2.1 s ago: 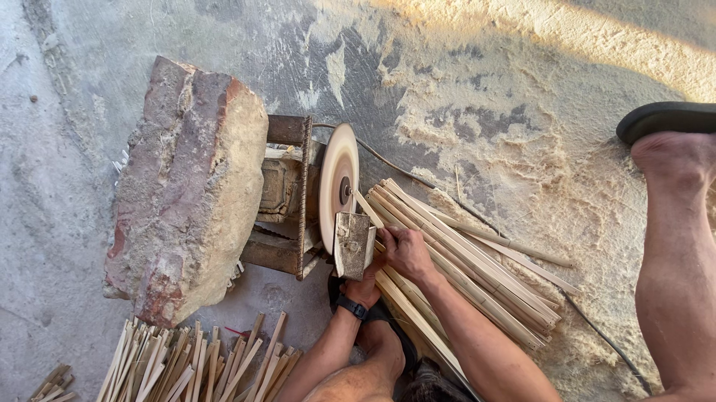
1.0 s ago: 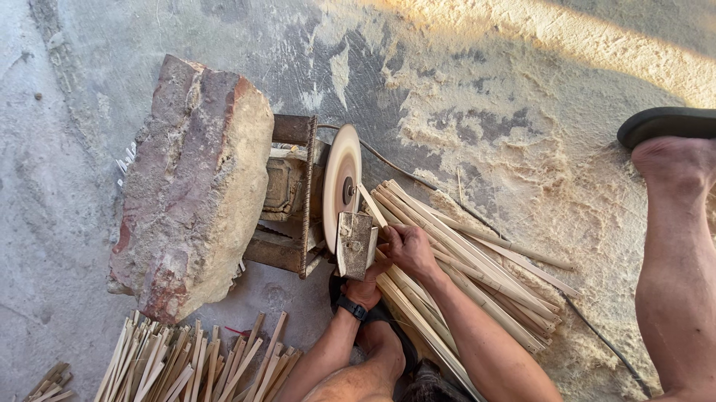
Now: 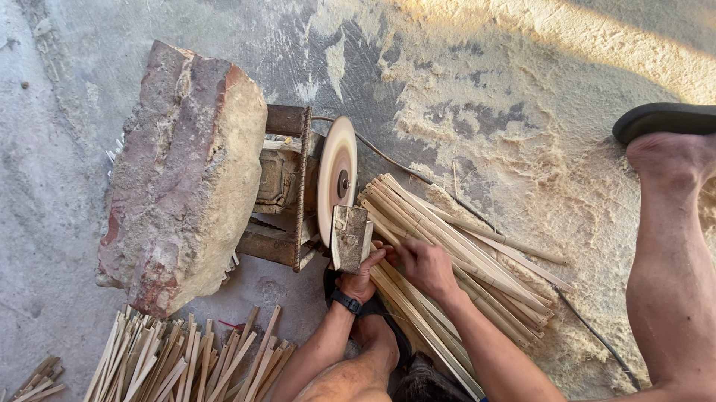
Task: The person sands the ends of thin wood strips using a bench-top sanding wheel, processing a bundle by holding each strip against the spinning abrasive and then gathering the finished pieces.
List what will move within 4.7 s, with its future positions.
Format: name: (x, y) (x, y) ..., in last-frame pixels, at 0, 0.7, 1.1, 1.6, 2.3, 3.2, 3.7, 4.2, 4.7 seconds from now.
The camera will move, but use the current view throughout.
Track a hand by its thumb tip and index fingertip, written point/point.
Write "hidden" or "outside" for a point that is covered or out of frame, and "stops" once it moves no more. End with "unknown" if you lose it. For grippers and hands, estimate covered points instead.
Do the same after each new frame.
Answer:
pile of sanded wood strips: (463, 255) (463, 255) (463, 255) (463, 255) (463, 255) (463, 255) (463, 255) (472, 248) (474, 244)
thin wood strip: hidden hidden hidden (430, 300) (433, 267) hidden hidden hidden hidden
right hand: (399, 248)/(400, 248) (384, 224)/(385, 212) (391, 262)/(397, 253) (399, 242)/(395, 233) (382, 223)/(383, 206) (385, 235)/(380, 230) (389, 237)/(390, 226) (431, 258)/(428, 213) (432, 256)/(435, 213)

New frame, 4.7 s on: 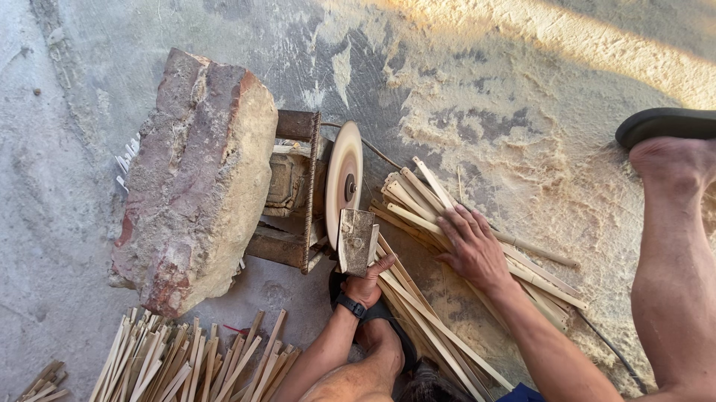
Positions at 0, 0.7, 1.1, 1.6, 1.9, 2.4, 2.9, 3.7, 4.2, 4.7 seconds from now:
bundle of thin wood strips: (431, 326) (418, 317) (418, 318) (427, 323) (425, 321) stops
thin wood strip: hidden (415, 272) (453, 278) hidden hidden hidden hidden hidden hidden hidden
thin wood strip: hidden hidden hidden (439, 308) (427, 274) (441, 275) hidden hidden hidden hidden
thin wood strip: hidden hidden hidden hidden hidden hidden (433, 300) (435, 271) hidden hidden
thin wood strip: hidden hidden hidden hidden hidden hidden hidden hidden (424, 290) (429, 272)
left hand: (391, 260)/(374, 238) (385, 262)/(382, 251) (389, 264)/(381, 245) (387, 257)/(383, 248) (391, 263)/(388, 245) (384, 263)/(376, 247) (383, 254)/(378, 244) (383, 258)/(375, 242) (381, 253)/(374, 242) (387, 260)/(384, 245)
right hand: (436, 259)/(440, 216) (388, 235)/(386, 227) (393, 235)/(394, 223) (406, 270)/(407, 264) (395, 236)/(390, 232) (389, 231)/(388, 217) (399, 262)/(401, 264) (388, 229)/(387, 210) (400, 260)/(399, 257) (391, 237)/(387, 233)

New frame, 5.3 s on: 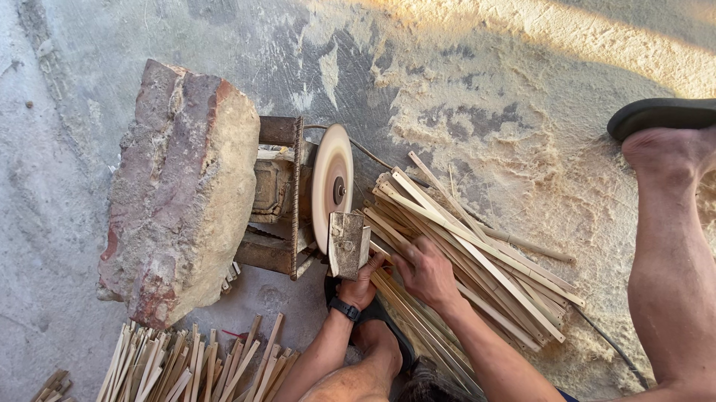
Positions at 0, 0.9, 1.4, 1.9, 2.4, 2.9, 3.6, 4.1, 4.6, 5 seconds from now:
thin wood strip: hidden hidden (431, 294) (428, 276) (456, 277) hidden hidden hidden hidden hidden
left hand: (379, 257)/(378, 250) (384, 258)/(380, 254) (382, 257)/(383, 253) (386, 261)/(382, 249) (382, 261)/(380, 252) (381, 259)/(384, 250) (384, 270)/(384, 255) (380, 261)/(383, 253) (389, 269)/(386, 254) (383, 261)/(383, 251)
right hand: (397, 255)/(402, 246) (390, 229)/(393, 220) (400, 262)/(396, 259) (386, 240)/(385, 235) (397, 235)/(400, 225) (388, 236)/(383, 233) (383, 232)/(384, 217) (390, 242)/(385, 243) (381, 229)/(381, 225) (391, 238)/(395, 223)

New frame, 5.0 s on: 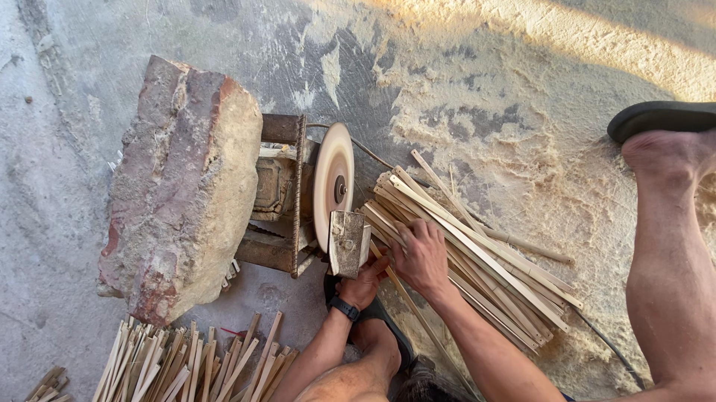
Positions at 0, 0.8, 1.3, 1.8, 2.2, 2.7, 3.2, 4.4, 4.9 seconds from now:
pile of sanded wood strips: (470, 254) (470, 254) (470, 254) (468, 255) (467, 252) (484, 246) stops
bundle of thin wood strips: hidden hidden hidden hidden hidden hidden hidden (119, 381) (200, 363)
left hand: (383, 261)/(383, 251) (375, 254)/(386, 247) (386, 273)/(387, 274) (475, 281)/(509, 226) (465, 275)/(483, 241) (412, 300)/(416, 284) (273, 353)/(240, 327) (145, 374)/(141, 354) (234, 332)/(239, 325)
right hand: (391, 238)/(396, 223) (384, 236)/(383, 228) (402, 241)/(402, 226) (439, 295)/(427, 293) (457, 290)/(444, 282) (454, 300)/(445, 295) (453, 300)/(449, 301) (440, 293)/(438, 294) (421, 303)/(422, 298)

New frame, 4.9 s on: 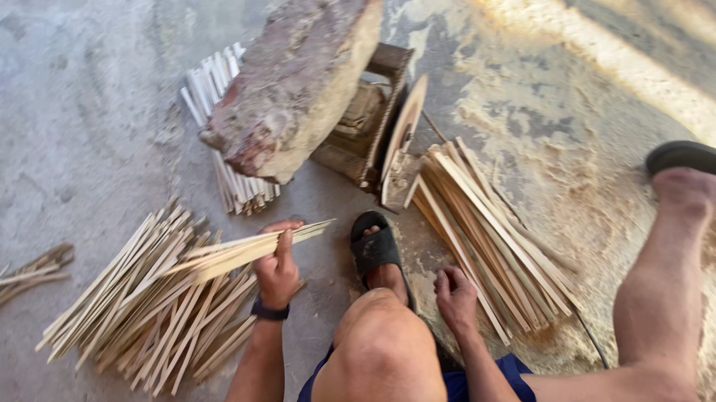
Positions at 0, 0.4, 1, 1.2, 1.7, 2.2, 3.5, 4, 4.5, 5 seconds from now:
bundle of thin wood strips: (252, 248) (440, 201) (451, 250) (446, 263) (433, 279) (428, 279) (429, 275) stops
thin wood strip: hidden hidden (468, 251) (472, 237) (439, 226) (471, 232) hidden hidden hidden hidden
thin wood strip: hidden hidden hidden hidden hidden hidden hidden (450, 234) (467, 239) hidden
left hand: (287, 230)/(293, 226) (465, 231)/(476, 230) (447, 219)/(449, 208) (435, 223)/(440, 217) (419, 238)/(416, 228) (415, 230)/(411, 222) (412, 222)/(403, 210) (411, 221)/(411, 213) (410, 226)/(402, 212) (413, 222)/(413, 219)
right hand: (437, 269)/(437, 267) (458, 272)/(459, 266) (458, 240)/(461, 235) (460, 217)/(458, 215) (420, 196)/(415, 197) (430, 187)/(433, 183) (433, 191)/(435, 184) (430, 204)/(427, 202) (429, 193)/(426, 187) (426, 225)/(425, 228)

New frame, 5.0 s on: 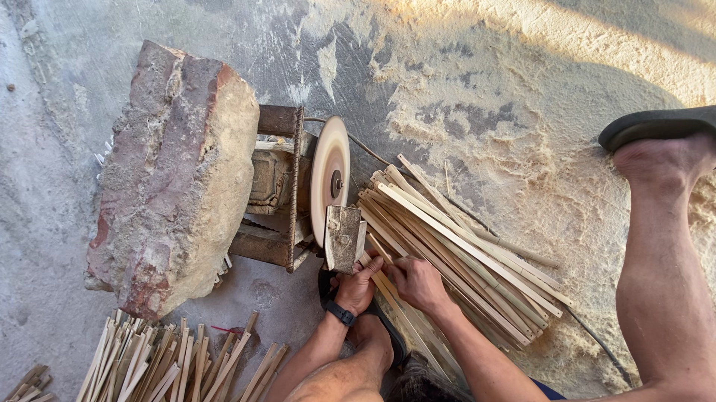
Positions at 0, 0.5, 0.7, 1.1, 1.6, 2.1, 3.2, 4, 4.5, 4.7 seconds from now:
thin wood strip: (423, 299) (413, 273) (425, 270) hidden hidden hidden hidden hidden hidden hidden
thin wood strip: hidden hidden hidden hidden (412, 267) (433, 278) hidden hidden hidden hidden
left hand: (379, 260)/(380, 254) (379, 267)/(370, 249) (381, 269)/(371, 252) (378, 263)/(370, 246) (372, 257)/(378, 252) (379, 266)/(378, 249) (374, 259)/(379, 251) (471, 279)/(468, 266) (476, 290)/(488, 249) (473, 290)/(490, 251)
right hand: (392, 266)/(392, 265) (372, 229)/(369, 226) (375, 226)/(378, 214) (384, 236)/(386, 220) (384, 232)/(380, 227) (379, 226)/(380, 216) (375, 232)/(375, 222) (427, 291)/(417, 296) (453, 293)/(445, 282) (457, 291)/(446, 280)

